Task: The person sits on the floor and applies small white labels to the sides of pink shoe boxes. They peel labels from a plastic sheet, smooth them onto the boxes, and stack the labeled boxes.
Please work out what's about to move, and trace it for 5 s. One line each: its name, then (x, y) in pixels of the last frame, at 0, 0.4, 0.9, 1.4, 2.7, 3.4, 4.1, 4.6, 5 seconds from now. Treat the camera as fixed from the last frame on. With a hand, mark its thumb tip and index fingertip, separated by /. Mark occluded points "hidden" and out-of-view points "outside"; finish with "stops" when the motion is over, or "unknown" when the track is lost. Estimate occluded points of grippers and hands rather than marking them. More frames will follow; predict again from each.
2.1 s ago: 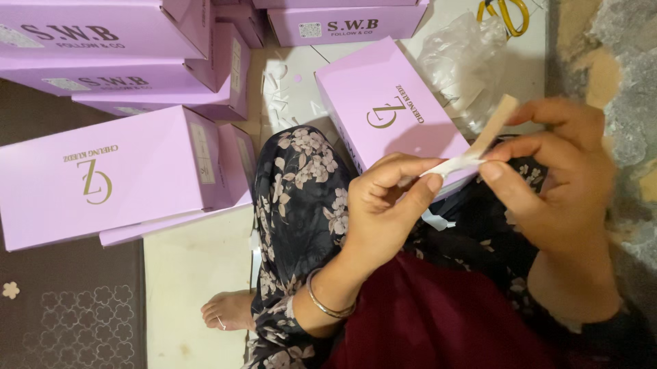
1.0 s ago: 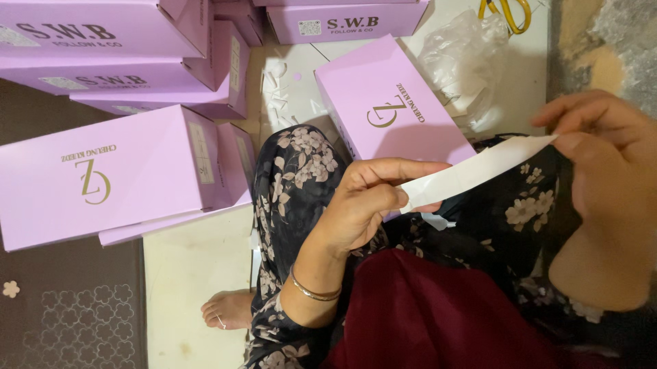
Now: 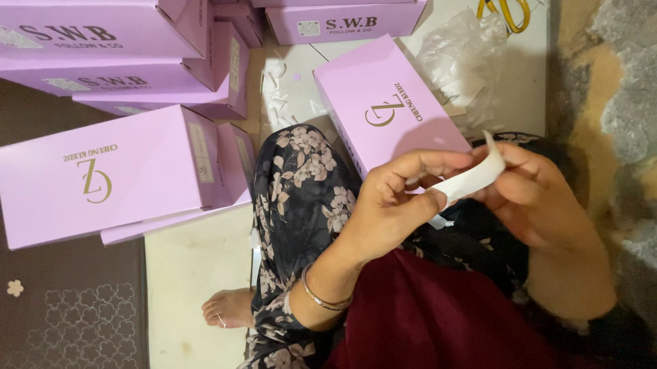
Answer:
pink shoe box: (390, 111) (390, 111) (390, 111) (390, 111) (390, 111) (390, 111) (390, 111) (390, 111) (400, 132)
white printed label: (470, 178) (482, 160) (488, 165) (483, 164) (468, 145) (431, 146) (449, 176) (442, 211) (452, 201)
left hand: (440, 200)/(459, 163) (432, 180)/(424, 159) (448, 171)/(440, 154) (436, 167)/(436, 153) (411, 162)/(420, 158) (401, 158)/(403, 157) (413, 186)/(428, 170) (413, 222)/(421, 192) (420, 215)/(428, 192)
right hand: (497, 175)/(472, 157) (510, 160)/(490, 150) (498, 172)/(494, 172) (492, 172)/(487, 166) (484, 153)/(499, 143) (460, 192)/(477, 142) (479, 173)/(482, 167) (467, 207)/(472, 201) (477, 202)/(478, 193)

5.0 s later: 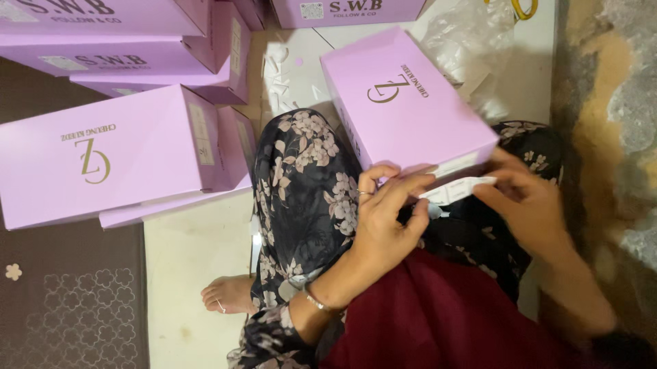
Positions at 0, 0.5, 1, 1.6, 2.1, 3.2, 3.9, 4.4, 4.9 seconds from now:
pink shoe box: (407, 108) (445, 127) (454, 123) (454, 116) (456, 118) (453, 117) (456, 114) (456, 119) (457, 122)
white printed label: (455, 190) (487, 154) (521, 131) (552, 117) (497, 120) (488, 117) (487, 117) (484, 129) (483, 132)
left hand: (422, 202)/(431, 178) (455, 232)/(476, 158) (438, 190)/(485, 160) (437, 187)/(457, 115) (440, 195)/(465, 122) (444, 189)/(475, 131) (441, 194)/(469, 129) (468, 181)/(456, 131) (450, 138)/(442, 107)
right hand: (479, 191)/(480, 183) (520, 162)/(515, 160) (557, 134)/(556, 127) (579, 121)/(574, 101) (517, 123)/(521, 124) (501, 117)/(514, 114) (502, 117)/(557, 91) (518, 112)/(547, 78) (519, 112)/(530, 80)

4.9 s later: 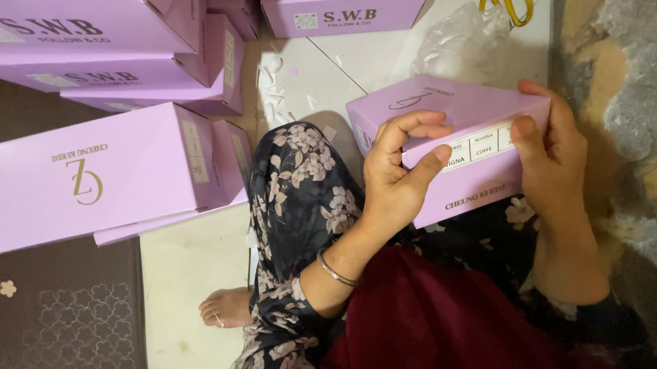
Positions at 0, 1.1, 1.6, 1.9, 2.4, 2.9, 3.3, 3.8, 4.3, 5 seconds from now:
pink shoe box: (454, 144) hidden hidden hidden hidden hidden hidden hidden outside outside
clear plastic bag of labels: (462, 45) (462, 45) (462, 45) (462, 45) (462, 45) (462, 45) (462, 45) (462, 45) (462, 45) (452, 64)
right hand: (516, 123)/(526, 90) (540, 81)/(555, 62) (484, 122)/(494, 115) (488, 123)/(493, 118) (483, 112)/(482, 119) (490, 120)/(492, 118) (492, 133)/(493, 130) (470, 170)/(474, 171) (425, 126)/(427, 108) (415, 127)/(421, 95)

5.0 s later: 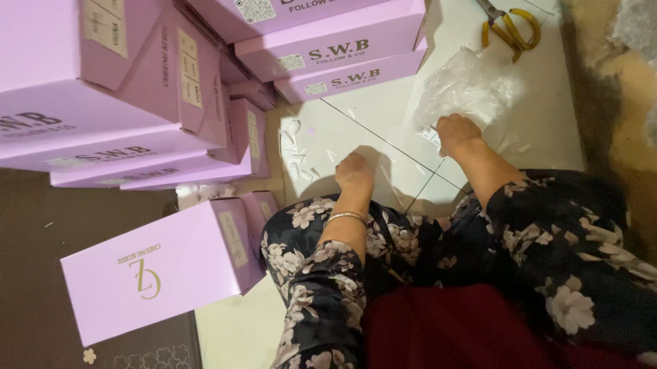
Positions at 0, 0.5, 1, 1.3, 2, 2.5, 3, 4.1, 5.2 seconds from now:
clear plastic bag of labels: (465, 94) (467, 82) (476, 73) (470, 72) (458, 74) (462, 56) stops
white label strip: hidden hidden (353, 120) (292, 107) (292, 114) (297, 115) (308, 114) (330, 114) (316, 109)
small white printed label piece: hidden hidden hidden hidden (489, 160) (484, 158) (429, 106) hidden hidden
left hand: (363, 163)/(356, 158) (382, 146)/(375, 146) (336, 96)/(336, 105) (267, 105)/(270, 109) (259, 109)/(263, 106) (266, 106)/(269, 103) (280, 102)/(283, 99) (301, 97)/(306, 93) (287, 104)/(289, 97)
right hand: (437, 157)/(438, 125) (461, 89)/(464, 77) (478, 81)/(496, 55) (482, 71)/(498, 63) (466, 124)/(482, 120) (486, 170)/(497, 163) (410, 115)/(415, 114) (452, 143)/(467, 136) (377, 166)/(393, 130)

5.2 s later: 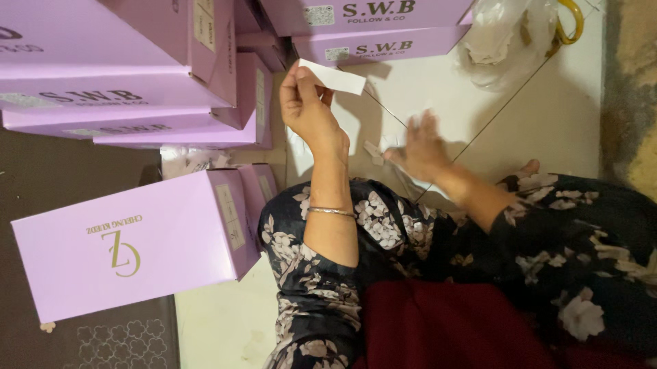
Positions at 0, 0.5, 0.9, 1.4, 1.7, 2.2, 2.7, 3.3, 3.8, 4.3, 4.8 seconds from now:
clear plastic bag of labels: (505, 43) (505, 43) (505, 43) (505, 43) (505, 43) (505, 43) (458, 125) (478, 119) (438, 120) (464, 122) (424, 128)
white label strip: (333, 78) (299, 72) (300, 74) (326, 74) (349, 94) (363, 100) (376, 110) (382, 119) (387, 119) (392, 119) (391, 115)
left hand: (300, 68)/(303, 60) (262, 79)/(260, 68) (261, 80)/(262, 68) (285, 49)/(287, 35) (324, 60)/(314, 43) (348, 68)/(342, 56) (358, 93)/(355, 86) (365, 103)/(363, 98) (381, 106)/(378, 100) stops
right hand: (384, 150)/(404, 114) (357, 108)/(368, 65) (290, 111)/(283, 78) (326, 154)/(322, 131) (401, 139)/(395, 116) (478, 113)/(480, 93) (442, 139)/(431, 137) (460, 126)/(461, 110) (432, 134)/(421, 118) (438, 138)/(445, 112) (417, 136)/(404, 111)

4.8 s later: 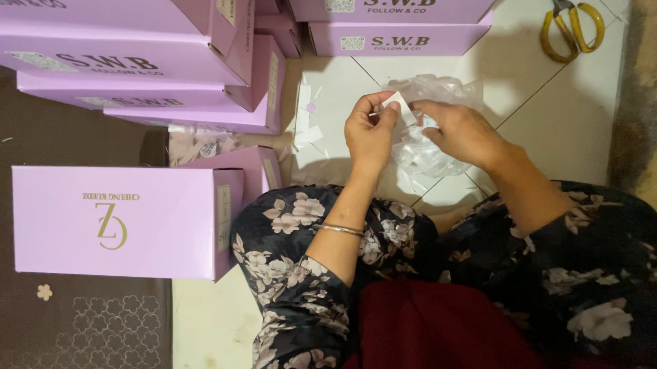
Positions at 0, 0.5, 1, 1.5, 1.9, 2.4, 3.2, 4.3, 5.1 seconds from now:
clear plastic bag of labels: (433, 128) (431, 130) (429, 128) (401, 117) (410, 117) stops
left hand: (396, 105)/(393, 97) (398, 107)/(395, 98) (410, 128)/(411, 122) (390, 120)/(385, 109) (390, 145)/(382, 111) (383, 147)/(384, 115) outside (403, 150)/(399, 150) (413, 133)/(414, 122)
right hand: (426, 135)/(415, 109) (456, 126)/(470, 88) (447, 106)/(455, 77) (407, 148)/(401, 127) (413, 152)/(414, 119) (426, 132)/(412, 111) (438, 120)/(435, 88) (426, 135)/(420, 122) (435, 126)/(424, 120)

